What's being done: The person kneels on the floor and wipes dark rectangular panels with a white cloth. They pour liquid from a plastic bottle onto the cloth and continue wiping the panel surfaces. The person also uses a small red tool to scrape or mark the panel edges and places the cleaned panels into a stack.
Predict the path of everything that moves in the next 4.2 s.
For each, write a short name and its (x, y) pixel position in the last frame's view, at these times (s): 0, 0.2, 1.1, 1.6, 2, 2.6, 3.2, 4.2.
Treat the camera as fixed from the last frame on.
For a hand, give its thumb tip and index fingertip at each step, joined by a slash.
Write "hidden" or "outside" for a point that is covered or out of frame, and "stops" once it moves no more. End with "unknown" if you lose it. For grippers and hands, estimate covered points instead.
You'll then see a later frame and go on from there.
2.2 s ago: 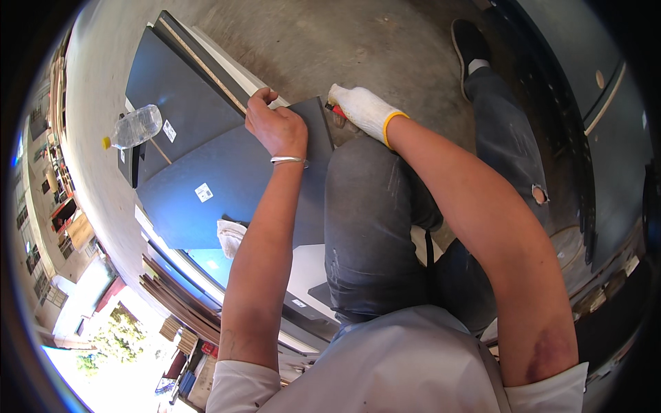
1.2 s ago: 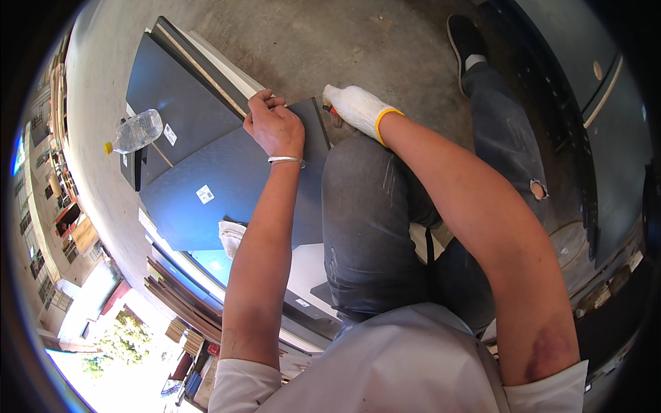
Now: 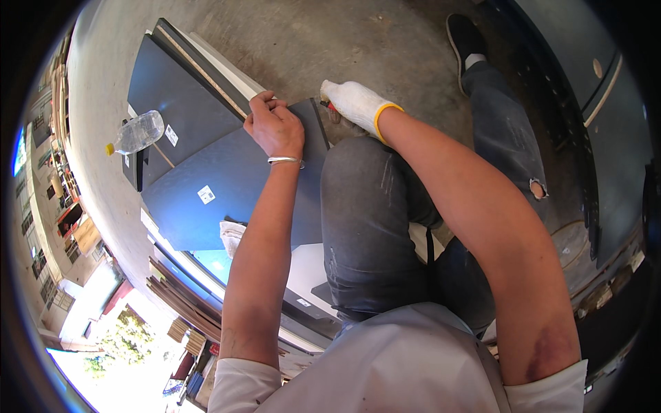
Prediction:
red utility knife: (332, 106) (336, 107) (362, 90) (347, 90) (337, 94) (335, 94) (340, 87) (349, 89)
left hand: (274, 106)/(272, 93) (282, 104)/(277, 92) (330, 96)/(307, 100) (328, 96)/(311, 97) (320, 98)/(313, 97) (322, 99)/(313, 98) (331, 102)/(316, 97) (330, 97)/(319, 94)
right hand: (325, 87)/(331, 117) (324, 87)/(338, 118) (352, 97)/(349, 97) (331, 91)/(328, 95) (321, 95)/(321, 99) (320, 101)/(323, 100) (329, 96)/(326, 91) (339, 89)/(339, 98)

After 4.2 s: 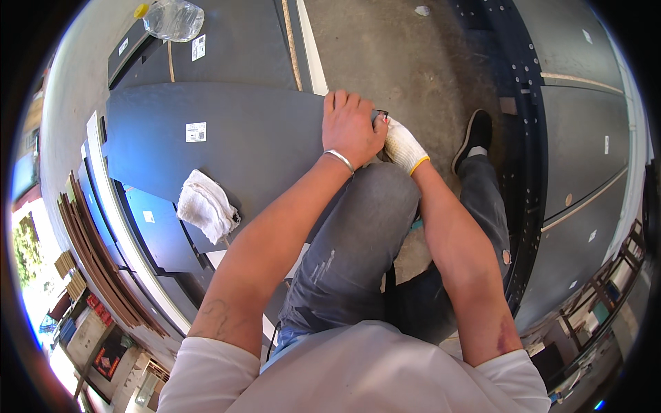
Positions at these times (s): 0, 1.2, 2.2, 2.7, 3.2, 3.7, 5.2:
red utility knife: (384, 119) (370, 115) (417, 92) (459, 93) (526, 101) (531, 94) (496, 131)
left hand: (379, 118)/(370, 109) (356, 108)/(362, 105) (348, 108)/(346, 102) (337, 103)/(334, 94) (342, 98)/(340, 93) (334, 106)/(341, 82) (368, 106)/(358, 80)
right hand: (375, 113)/(371, 120) (355, 113)/(357, 116) (403, 84)/(401, 88) (512, 64)/(502, 54) (526, 106)/(503, 97) (528, 106)/(504, 95) (480, 120)/(472, 126)

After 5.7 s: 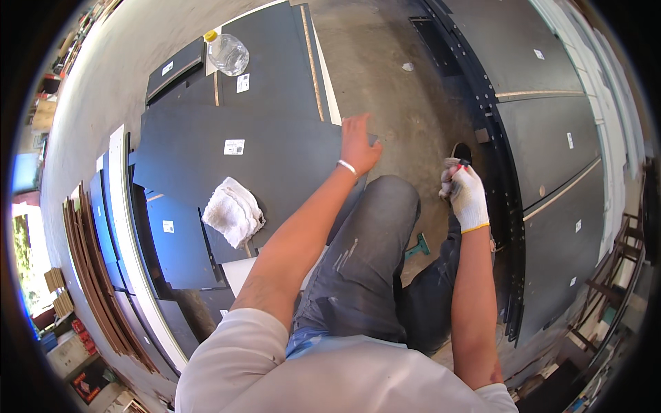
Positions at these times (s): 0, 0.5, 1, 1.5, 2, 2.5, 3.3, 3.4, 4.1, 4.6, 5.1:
red utility knife: (461, 167) (427, 211) (288, 321) (288, 323) (310, 321) (315, 305) hidden hidden hidden hidden hidden
white cloth: (233, 212) (233, 212) (233, 212) (233, 212) (233, 212) (233, 212) (233, 212) (233, 212) (236, 207) (271, 223) (335, 222)
left hand: (373, 140)/(367, 114) (414, 214)/(420, 200) (285, 322)/(283, 315) (283, 330)/(281, 322) (305, 331)/(304, 323) (311, 311)/(309, 305) (315, 308)/(317, 296) (320, 305)/(325, 295) (249, 215)/(244, 206) (251, 217)/(266, 199) (287, 213)/(325, 201)
right hand: (451, 170)/(447, 160) (428, 220)/(428, 161) (476, 190)/(465, 160) (479, 187)/(467, 165) (471, 182)/(459, 161) (466, 172)/(457, 158) (468, 182)/(461, 162) (468, 182)/(461, 162) (475, 210)/(463, 167) (369, 187)/(338, 179) (366, 213)/(358, 191)

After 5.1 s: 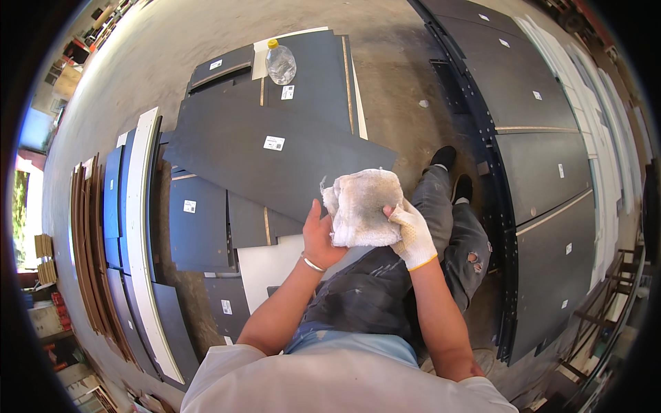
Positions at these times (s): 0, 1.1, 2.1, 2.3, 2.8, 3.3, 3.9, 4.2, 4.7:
white cloth: (364, 208) (377, 183) (474, 183) (465, 181) (464, 178) (471, 189) (463, 172) (458, 165) (296, 213)
dark gray rectangular panel: (279, 165) (279, 165) (271, 152) (270, 131) (283, 140) (290, 164) (296, 179) (303, 188) (303, 201)
left hand: (319, 201)/(351, 197) (336, 233)/(337, 219) (235, 159)/(242, 148) (244, 129)/(245, 117) (238, 130)/(241, 112) (258, 133)/(253, 131) (253, 145)/(245, 140) (252, 160)/(243, 154) (249, 168)/(240, 155)
right hand: (388, 205)/(381, 191) (399, 183)/(387, 170) (485, 196)/(477, 180) (477, 191)/(468, 176) (475, 188)/(466, 172) (481, 202)/(474, 185) (472, 191)/(471, 174) (465, 181)/(466, 170) (307, 239)/(291, 223)

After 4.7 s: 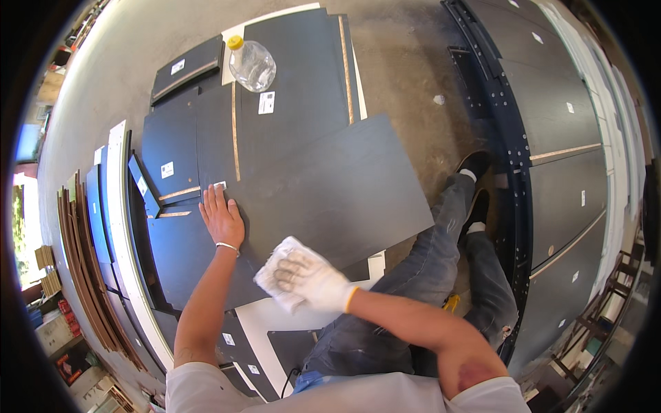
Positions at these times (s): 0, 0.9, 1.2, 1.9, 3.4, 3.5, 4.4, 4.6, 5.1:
white cloth: (289, 273) (296, 164) (378, 127) (283, 263) (229, 297) (220, 299) (203, 220) (276, 170) (166, 242)
left hand: (230, 201)/(218, 184) (236, 209)/(222, 190) (236, 209)/(222, 190) (232, 203)/(220, 185) (244, 192)/(228, 178) (244, 191)/(226, 177) (266, 275)/(248, 254) (266, 273)/(240, 254) (274, 272)/(255, 253)
right hand: (304, 290)/(285, 270) (296, 167)/(296, 150) (366, 145)/(372, 121) (291, 278)/(283, 254) (252, 323)/(238, 307) (236, 326)/(225, 307) (213, 239)/(202, 223) (271, 199)/(262, 174) (172, 266)/(164, 256)

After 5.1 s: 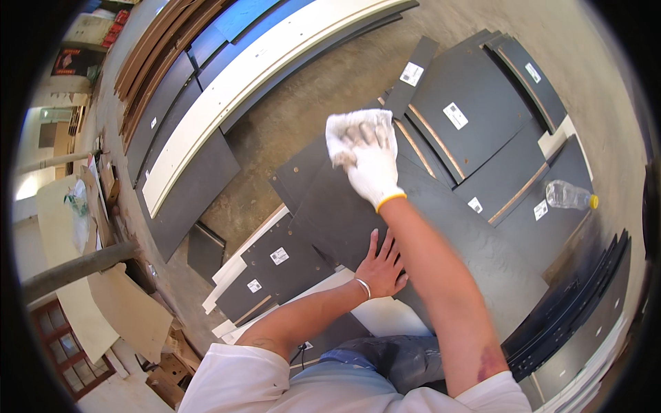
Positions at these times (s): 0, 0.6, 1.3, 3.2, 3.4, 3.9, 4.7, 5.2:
white cloth: (360, 137) (342, 149) (382, 189) (329, 229) (358, 281) (331, 246) (335, 240) (429, 305)
right hand: (337, 162)/(337, 140) (332, 171)/(330, 149) (378, 216)/(374, 197) (339, 250)/(332, 234) (366, 299)/(354, 287) (332, 269)/(328, 255) (333, 261)/(327, 241) (424, 319)/(419, 304)

